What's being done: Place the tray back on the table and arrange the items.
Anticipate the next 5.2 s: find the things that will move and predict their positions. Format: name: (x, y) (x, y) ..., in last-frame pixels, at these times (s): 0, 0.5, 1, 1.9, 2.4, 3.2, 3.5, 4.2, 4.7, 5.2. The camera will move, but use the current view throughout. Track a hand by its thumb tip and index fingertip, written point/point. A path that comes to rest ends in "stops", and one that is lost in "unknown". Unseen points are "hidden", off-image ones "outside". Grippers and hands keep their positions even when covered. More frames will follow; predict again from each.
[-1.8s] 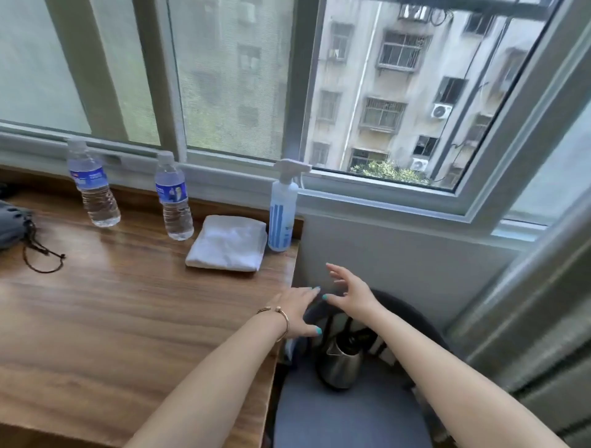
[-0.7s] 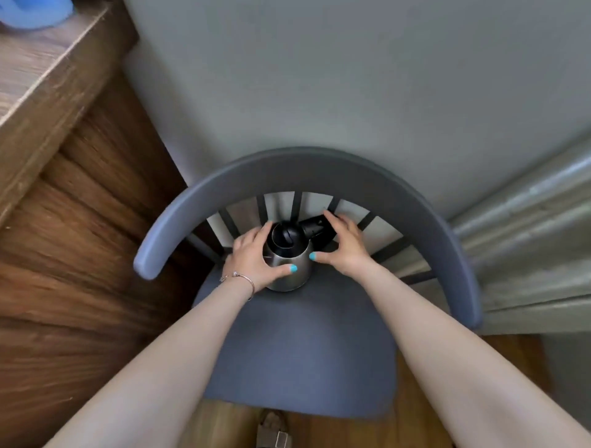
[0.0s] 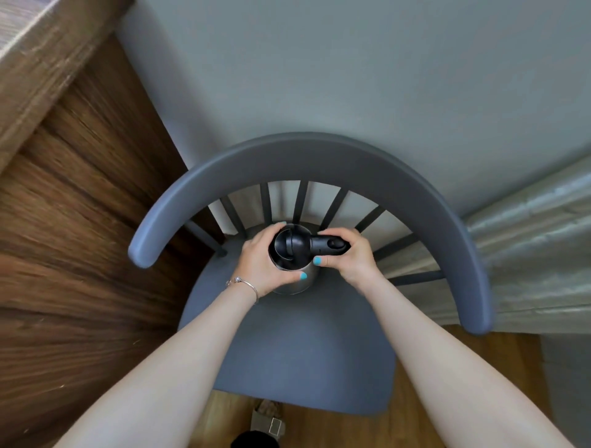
stainless steel electric kettle: (295, 258) (312, 245) (213, 265) hidden hidden hidden hidden hidden hidden hidden
left hand: (304, 275)/(285, 225) (329, 293)/(304, 203) unknown
right hand: (314, 265)/(320, 235) (339, 274)/(358, 228) unknown

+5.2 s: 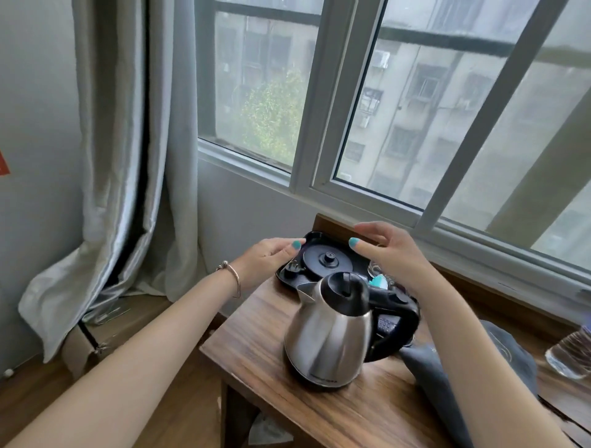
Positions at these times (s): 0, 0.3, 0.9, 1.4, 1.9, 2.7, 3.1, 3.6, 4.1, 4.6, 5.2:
left hand: (297, 248)/(303, 243) (264, 221)/(275, 202) (257, 210)/(274, 194) (290, 206)/(307, 193) (314, 234)/(335, 222) (312, 259)/(343, 245) (319, 257)/(349, 245) (318, 257)/(349, 245) (317, 252)/(349, 247) (325, 230)/(376, 210) (312, 292)/(376, 261)
right hand: (352, 240)/(351, 225) (300, 214)/(310, 200) (276, 219)/(301, 204) (300, 231)/(320, 222) (315, 245)/(338, 240) (311, 267)/(345, 257) (314, 262)/(348, 258) (315, 268)/(350, 266) (317, 263)/(347, 258) (333, 222)/(375, 197) (349, 297)/(388, 265)

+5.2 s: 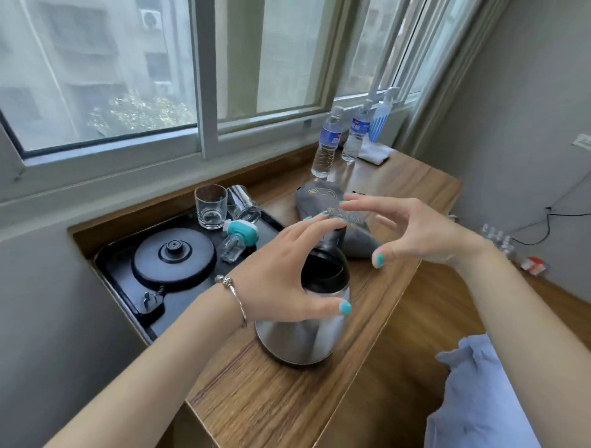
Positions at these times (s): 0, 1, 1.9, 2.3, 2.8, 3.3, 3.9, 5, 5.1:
stainless steel electric kettle: (307, 319) (323, 303) (160, 214) (164, 216) (173, 215) (180, 213) (180, 215) (174, 213) (174, 213)
left hand: (349, 304)/(346, 216) (361, 306)/(315, 246) (183, 183)/(119, 126) (196, 186)/(130, 148) (198, 187)/(139, 156) (203, 187)/(144, 155) (202, 192)/(148, 159) (230, 213)/(217, 171) (240, 223)/(230, 181)
right hand: (367, 266)/(338, 209) (352, 251)/(331, 222) (181, 136)/(158, 116) (176, 147)/(150, 135) (184, 151)/(157, 142) (195, 150)/(165, 142) (198, 156)/(172, 149) (243, 212)/(232, 183) (252, 225)/(240, 197)

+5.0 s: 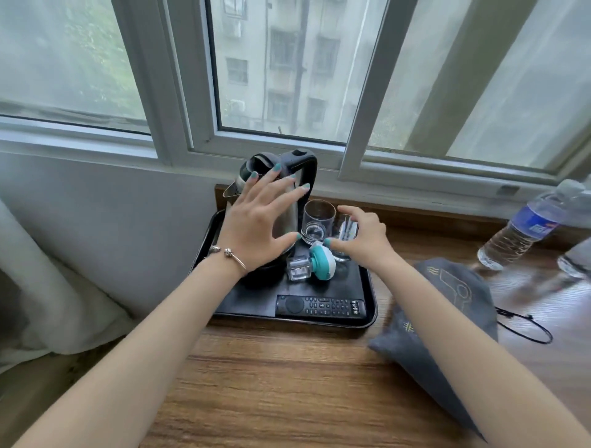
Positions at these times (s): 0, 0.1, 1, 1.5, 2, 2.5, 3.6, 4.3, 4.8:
teal and white plug-in mosquito repellent: (316, 263) (316, 263) (319, 263) (306, 340) (302, 378) (297, 360) stops
clear drinking glass: (344, 236) (344, 236) (344, 236) (344, 236) (344, 236) (344, 236) (346, 237) (383, 229) (397, 198)
left hand: (296, 233)/(301, 187) (303, 248)/(312, 203) (309, 277)/(312, 248) (290, 371)/(296, 332) (278, 407)/(290, 370) (314, 335)/(320, 288) (349, 258)/(344, 211) (384, 268)/(377, 196) (418, 238)/(373, 187)
right hand: (324, 242)/(338, 210) (325, 259)/(336, 227) (317, 277)/(324, 251) (300, 368)/(312, 334) (288, 411)/(310, 372) (347, 344)/(371, 301) (346, 254)/(355, 210) (396, 264)/(393, 184) (404, 233)/(419, 179)

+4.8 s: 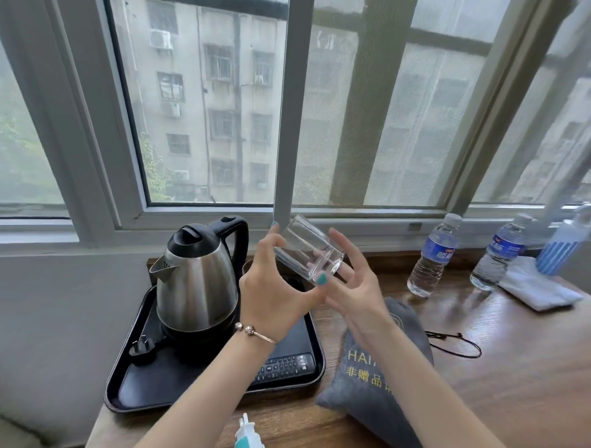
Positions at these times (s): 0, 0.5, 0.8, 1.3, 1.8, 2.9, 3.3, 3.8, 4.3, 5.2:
clear drinking glass: (309, 250) (335, 251) (333, 253) (324, 234) (325, 261) (290, 278) (289, 279) (287, 278) (285, 277) (284, 282)
left hand: (333, 282)/(288, 243) (321, 297)/(319, 204) (321, 276)/(323, 220) (340, 268)/(305, 232) (332, 300)/(306, 268) (300, 293)/(275, 284) (299, 298)/(279, 290) (296, 295)/(273, 286) (289, 294)/(272, 286) (289, 301)/(275, 293)
right hand: (313, 281)/(326, 231) (334, 276)/(346, 232) (337, 277)/(346, 227) (356, 242)/(367, 190) (329, 285)/(325, 229) (303, 282)/(280, 261) (303, 286)/(280, 263) (304, 287)/(278, 262) (299, 291)/(275, 261) (278, 284)/(266, 254)

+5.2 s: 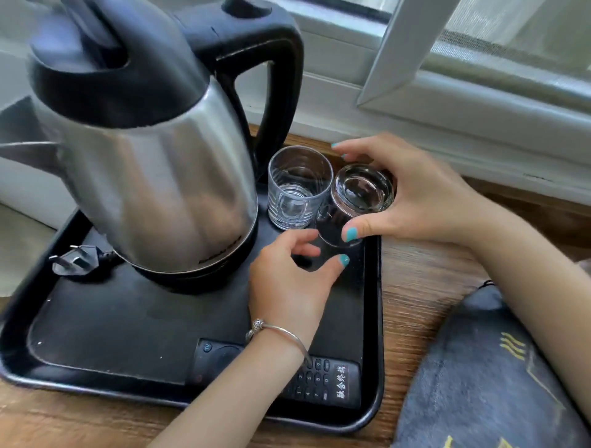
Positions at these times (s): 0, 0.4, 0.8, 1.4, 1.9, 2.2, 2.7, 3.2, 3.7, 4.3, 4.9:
clear drinking glass: (298, 188) (298, 188) (295, 192) (309, 216) hidden hidden hidden hidden hidden hidden hidden
left hand: (350, 252)/(327, 233) (335, 262)/(306, 230) (317, 274)/(291, 242) (310, 296)/(266, 209) unknown
right hand: (341, 231)/(332, 146) (277, 215)/(298, 138) (276, 213)/(295, 128) (282, 256)/(322, 109) unknown

